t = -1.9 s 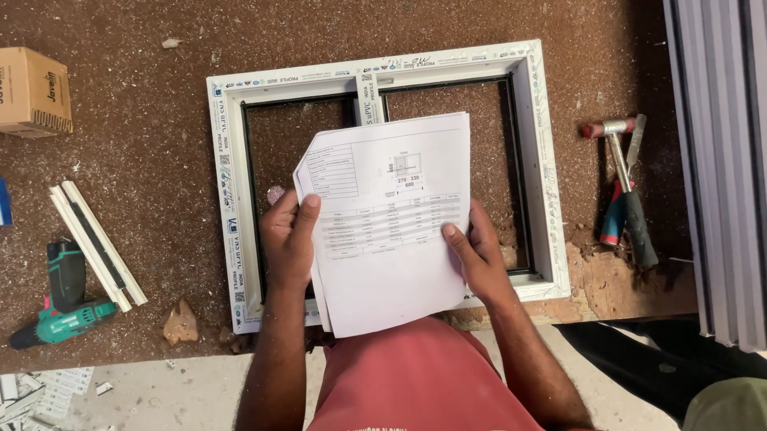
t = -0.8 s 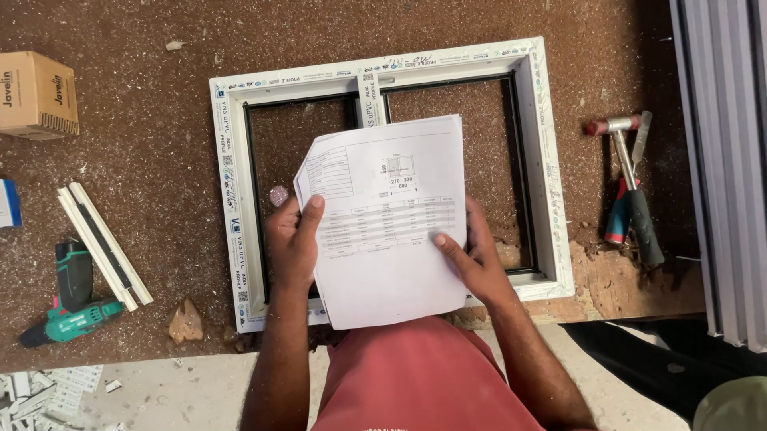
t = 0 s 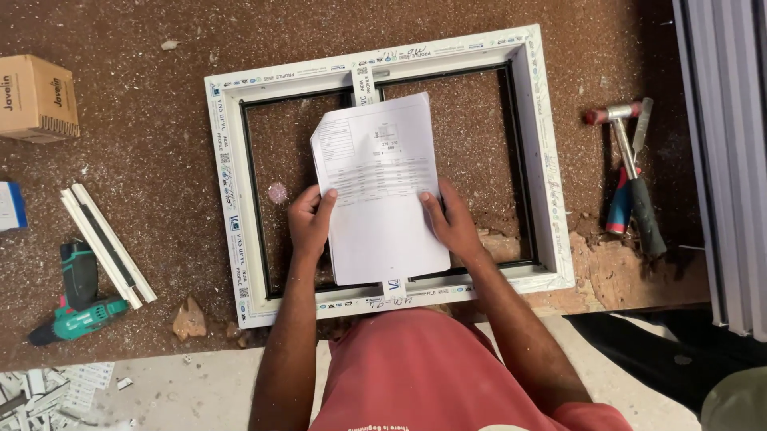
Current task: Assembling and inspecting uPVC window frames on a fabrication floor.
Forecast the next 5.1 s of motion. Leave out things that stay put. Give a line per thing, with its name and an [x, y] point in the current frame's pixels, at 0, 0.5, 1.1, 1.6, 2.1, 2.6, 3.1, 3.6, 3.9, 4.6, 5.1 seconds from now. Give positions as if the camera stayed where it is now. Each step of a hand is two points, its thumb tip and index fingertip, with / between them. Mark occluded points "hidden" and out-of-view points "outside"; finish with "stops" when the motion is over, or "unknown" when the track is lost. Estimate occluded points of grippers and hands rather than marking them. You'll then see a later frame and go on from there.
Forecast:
stapled printed paper sheets: [381, 192] [378, 191] [379, 191] [378, 190] [373, 182] [371, 177] [376, 174] [364, 168] [379, 180] stops
left hand: [333, 192]/[335, 183] [329, 189]/[331, 182] [329, 187]/[331, 181] [329, 186]/[331, 179] [320, 178]/[324, 172] [317, 175]/[321, 169] [320, 177]/[325, 171] [308, 174]/[307, 172] [323, 179]/[326, 173] [327, 178]/[331, 171] [328, 181]/[333, 174]

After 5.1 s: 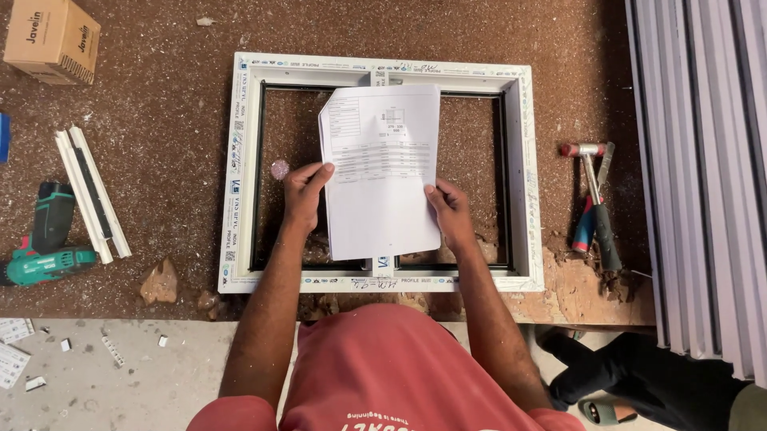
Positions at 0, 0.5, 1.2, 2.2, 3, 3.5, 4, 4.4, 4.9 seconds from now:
stapled printed paper sheets: [381, 172] [382, 175] [383, 175] [384, 174] [385, 173] [384, 172] [387, 169] [453, 186] [443, 265]
left hand: [331, 167]/[335, 164] [334, 168]/[338, 168] [335, 168]/[340, 165] [336, 167]/[338, 157] [336, 165]/[339, 158] [337, 164]/[343, 160] [336, 162]/[343, 158] [335, 164]/[342, 160] [350, 118]/[355, 114]
right hand: [428, 188]/[420, 182] [429, 187]/[421, 182] [430, 186]/[425, 179] [429, 186]/[427, 177] [430, 186]/[428, 177] [429, 186]/[426, 179] [433, 184]/[429, 175] [484, 224]/[481, 216] [485, 293]/[476, 283]

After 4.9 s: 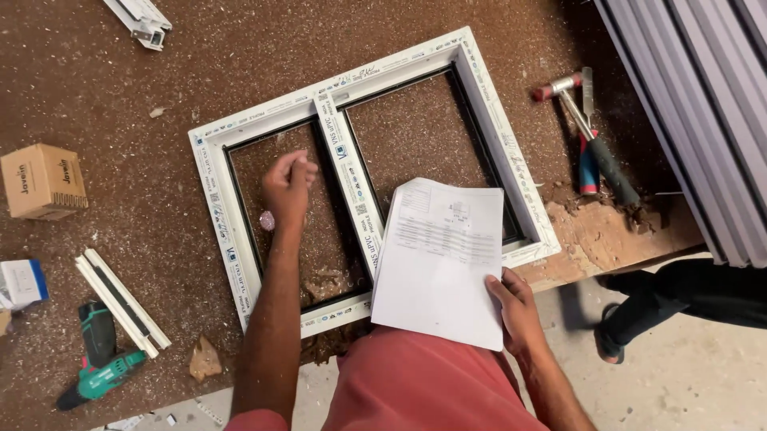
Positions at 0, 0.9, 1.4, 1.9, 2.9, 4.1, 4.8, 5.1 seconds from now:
stapled printed paper sheets: [441, 263] [431, 265] [432, 165] [424, 153] [379, 236] [392, 257] [410, 237] [415, 238]
white uPVC window frame: [366, 186] [365, 198] [346, 159] [337, 179] [306, 152] [330, 169] [321, 209] [325, 215]
left hand: [303, 159]/[307, 153] [342, 98]/[339, 88] [253, 74]/[247, 65] [238, 110]/[228, 102] [257, 54]/[242, 29] [296, 73]/[275, 43] [279, 166]/[251, 137] [294, 178]/[265, 145]
right hand: [490, 278]/[480, 269] [473, 283]/[465, 280] [482, 188]/[474, 184] [474, 168]/[467, 164] [423, 255]/[414, 249] [444, 262]/[437, 259] [461, 242]/[456, 238] [465, 243]/[459, 241]

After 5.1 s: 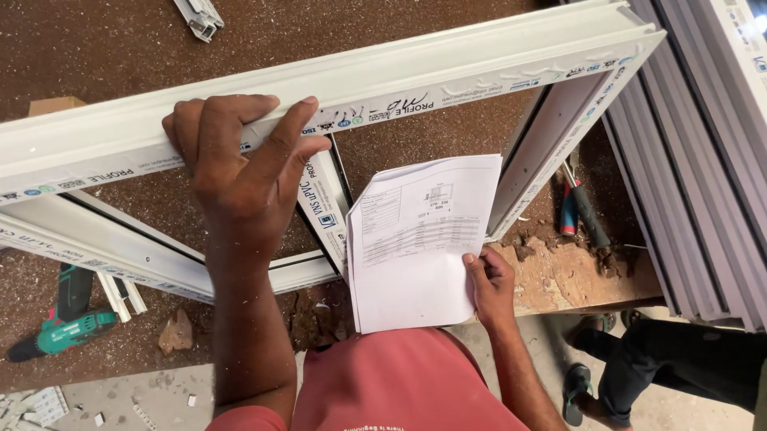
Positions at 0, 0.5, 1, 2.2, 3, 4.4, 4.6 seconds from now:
stapled printed paper sheets: [419, 243] [419, 245] [414, 246] [422, 249] [433, 235] [428, 192] [417, 194]
white uPVC window frame: [344, 198] [338, 193] [336, 183] [327, 198] [323, 194] [351, 155] [349, 148]
left hand: [333, 146]/[317, 106] [326, 134]/[310, 95] [315, 114]/[301, 75] [334, 118]/[294, 69] [334, 97]/[297, 48] [333, 49]/[324, 40] [337, 72]/[315, 41]
right hand: [467, 257]/[462, 254] [468, 258]/[462, 255] [465, 260]/[459, 255] [465, 265]/[460, 260] [468, 262]/[463, 256] [472, 212]/[469, 208] [468, 213]/[464, 208]

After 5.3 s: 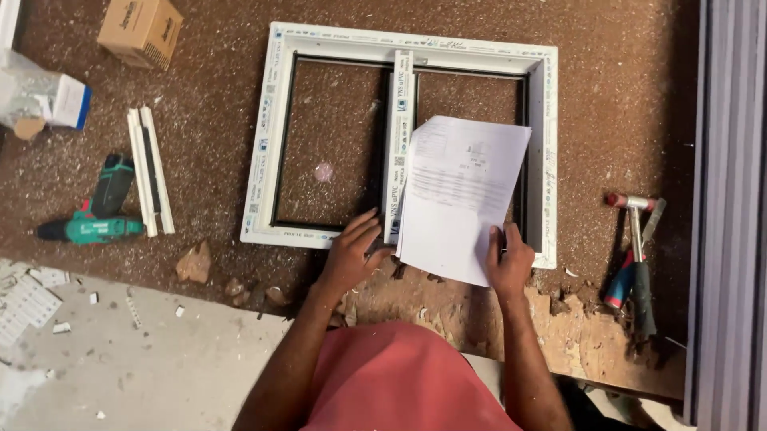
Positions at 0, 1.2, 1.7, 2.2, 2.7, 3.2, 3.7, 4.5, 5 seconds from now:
stapled printed paper sheets: [461, 198] [466, 200] [468, 196] [463, 197] [452, 209] stops
left hand: [390, 252]/[381, 226] [404, 206]/[383, 184] [394, 207]/[381, 194] [393, 251]/[376, 229] [382, 255]/[368, 225] [378, 254]/[365, 228] [379, 251]/[365, 222] [397, 208]/[384, 174] [392, 206]/[377, 169]
right hand: [496, 228]/[499, 231] [497, 230]/[499, 235] [498, 228]/[499, 230] [494, 228]/[499, 230] [485, 243]/[492, 241] [484, 244]/[489, 244] [481, 242]/[484, 241] [481, 239]/[485, 234] [488, 242]/[491, 241]

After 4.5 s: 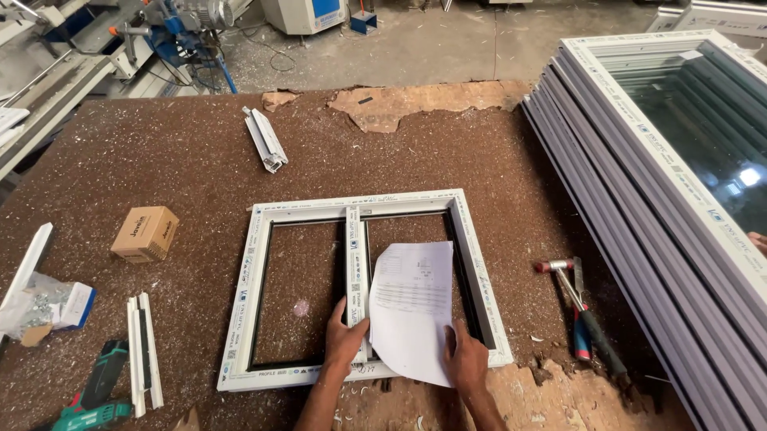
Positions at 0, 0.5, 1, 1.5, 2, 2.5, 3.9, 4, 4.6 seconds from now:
stapled printed paper sheets: [412, 311] [414, 312] [414, 308] [438, 304] [448, 351] [199, 317] [166, 234] [165, 243] [162, 252]
brown Javelin cardboard box: [145, 233] [145, 233] [145, 233] [145, 233] [145, 233] [145, 233] [89, 211] [94, 212] [125, 224]
left hand: [367, 320]/[350, 295] [362, 320]/[343, 294] [365, 319]/[345, 297] [355, 329]/[346, 312] [272, 351]/[270, 335] [118, 332]/[125, 324] [115, 228]/[70, 199] [120, 228]/[76, 199] [149, 243]/[122, 219]
right hand: [449, 332]/[452, 327] [454, 331]/[457, 330] [456, 330]/[457, 331] [474, 331]/[469, 332] [442, 348]/[444, 340] [243, 315]/[241, 318] [194, 244]/[196, 243] [194, 250]/[195, 251] [177, 261]/[187, 257]

